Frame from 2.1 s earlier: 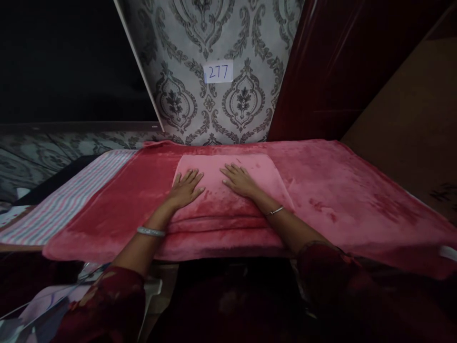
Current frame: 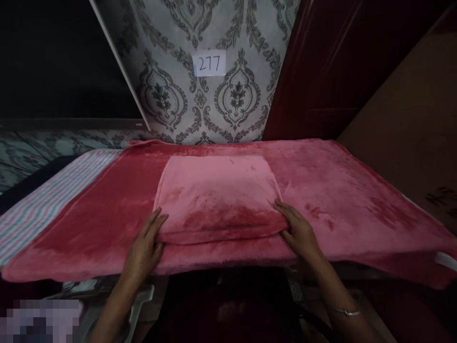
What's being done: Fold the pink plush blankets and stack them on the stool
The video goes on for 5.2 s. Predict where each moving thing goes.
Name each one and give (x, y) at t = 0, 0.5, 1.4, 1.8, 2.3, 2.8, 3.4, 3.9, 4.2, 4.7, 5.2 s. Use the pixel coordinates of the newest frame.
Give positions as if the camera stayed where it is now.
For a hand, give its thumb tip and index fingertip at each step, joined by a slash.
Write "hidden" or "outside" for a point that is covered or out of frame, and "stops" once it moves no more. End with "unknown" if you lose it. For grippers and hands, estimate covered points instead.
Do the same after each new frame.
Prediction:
folded pink plush blanket: (218, 195) (218, 195) (217, 198) (216, 198) (211, 195) (204, 189) (204, 158) (214, 201) stops
left hand: (157, 239)/(167, 216) (156, 239)/(164, 216) (158, 241)/(164, 217) (200, 232)/(206, 207) (218, 227)/(213, 186) (164, 228)/(168, 208) (92, 145)/(78, 133) unknown
right hand: (284, 228)/(272, 203) (283, 229)/(273, 205) (292, 209)/(284, 195) (278, 203)/(279, 187) (259, 172)/(257, 150) (267, 144)/(262, 139) (325, 126)/(328, 117) (260, 149)/(262, 151) (226, 186)/(218, 175) (233, 176)/(228, 165) (240, 165)/(240, 156)

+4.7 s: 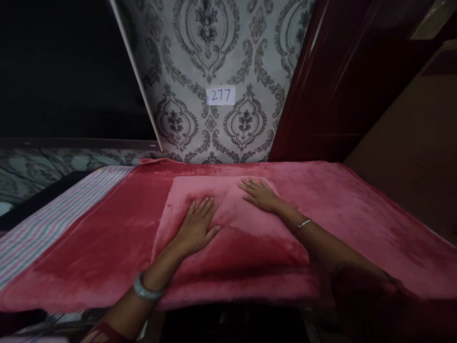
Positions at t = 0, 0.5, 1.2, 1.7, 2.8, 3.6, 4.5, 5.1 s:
left hand: (218, 227)/(217, 204) (218, 227)/(217, 204) (209, 197)/(212, 186) (193, 182)/(191, 176) (194, 184)/(192, 185) (214, 212)/(210, 194) (178, 229)/(178, 211) (239, 284)/(248, 255)
right hand: (242, 197)/(237, 186) (249, 187)/(249, 176) (205, 247)/(195, 226) (205, 246)/(195, 225) (248, 183)/(247, 184) (243, 212)/(240, 198) (276, 223)/(272, 208) (220, 224)/(208, 212)

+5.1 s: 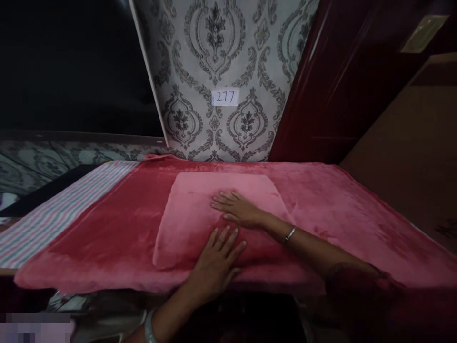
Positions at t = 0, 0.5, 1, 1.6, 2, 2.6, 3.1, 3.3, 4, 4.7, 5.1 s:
left hand: (238, 269)/(247, 243) (232, 266)/(246, 244) (231, 265)/(242, 239) (215, 194)/(219, 185) (211, 182)/(207, 178) (230, 192)/(228, 183) (235, 198)/(232, 186) (235, 198)/(232, 186) (225, 192)/(221, 182) (185, 177)/(187, 182) (165, 256)/(161, 262)
right hand: (221, 215)/(210, 205) (219, 184)/(217, 179) (214, 189)/(210, 179) (201, 238)/(191, 217) (201, 237)/(191, 217) (237, 188)/(230, 184) (249, 180)/(246, 177) (253, 179)/(249, 177) (234, 184)/(234, 179) stops

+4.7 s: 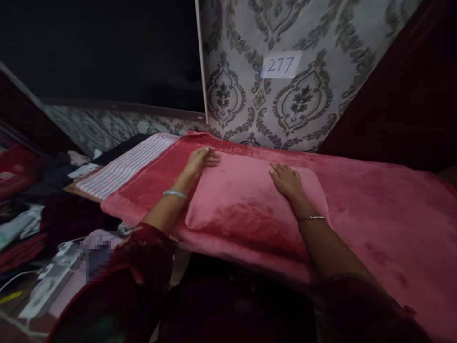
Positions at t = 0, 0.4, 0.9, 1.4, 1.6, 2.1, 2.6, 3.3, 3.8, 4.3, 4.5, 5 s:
left hand: (219, 153)/(220, 159) (194, 220)/(190, 223) (188, 218)/(185, 222) (190, 220)/(186, 223) (194, 219)/(188, 223) (188, 209)/(184, 207) (251, 237)/(266, 226) (250, 240)/(266, 231) (254, 203)/(263, 188) (238, 166)/(239, 157) (238, 166)/(239, 157) (235, 163)/(235, 156)
right hand: (271, 171)/(270, 165) (271, 172)/(269, 166) (271, 172)/(271, 166) (271, 171)/(271, 165) (275, 181)/(272, 172) (285, 198)/(281, 186) (259, 202)/(249, 187) (282, 165)/(283, 158) (238, 221)/(233, 201) (240, 217)/(232, 196) (260, 182)/(256, 170) (279, 176)/(280, 167)

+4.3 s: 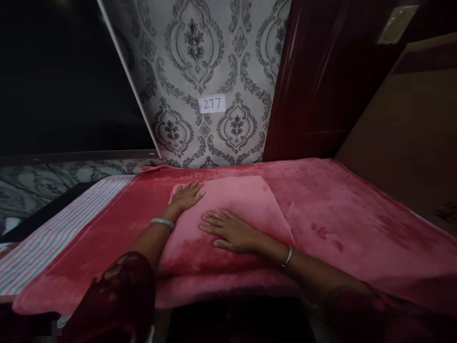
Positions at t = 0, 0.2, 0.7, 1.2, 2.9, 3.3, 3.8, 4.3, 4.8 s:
left hand: (202, 193)/(202, 184) (203, 193)/(202, 184) (199, 191)/(198, 184) (163, 216)/(167, 199) (181, 196)/(180, 199) (211, 207)/(205, 190) (206, 214)/(202, 196) (223, 256)/(226, 228) (222, 260)/(227, 236)
right hand: (211, 247)/(200, 227) (224, 203)/(218, 193) (239, 192)/(239, 183) (282, 214)/(274, 199) (267, 186)/(268, 185) (234, 206)/(234, 189) (239, 212)/(236, 197) (237, 247)/(229, 224) (239, 251)/(230, 228)

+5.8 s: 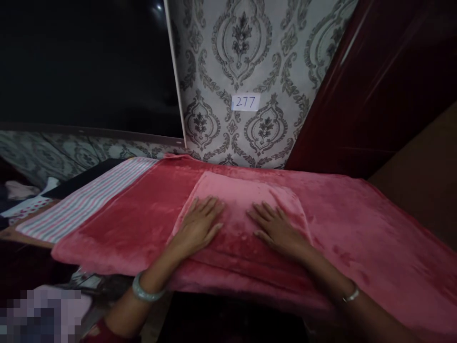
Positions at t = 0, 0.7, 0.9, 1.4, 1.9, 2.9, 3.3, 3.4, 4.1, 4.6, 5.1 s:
folded pink plush blanket: (243, 225) (243, 225) (243, 225) (245, 228) (244, 213) (241, 232) (219, 223) (218, 222) (246, 221) (247, 222) (243, 227)
left hand: (220, 227)/(225, 209) (213, 227)/(213, 207) (197, 210)/(191, 196) (200, 202)/(202, 195) (189, 191)/(188, 177) (196, 209)/(189, 193) (201, 212)/(194, 192) (201, 212)/(194, 191) (194, 204)/(191, 192) (191, 204)/(189, 193) (193, 208)/(195, 198)
right hand: (251, 230)/(246, 212) (271, 234)/(264, 217) (296, 231)/(306, 213) (298, 223)/(301, 211) (298, 206)/(302, 189) unknown

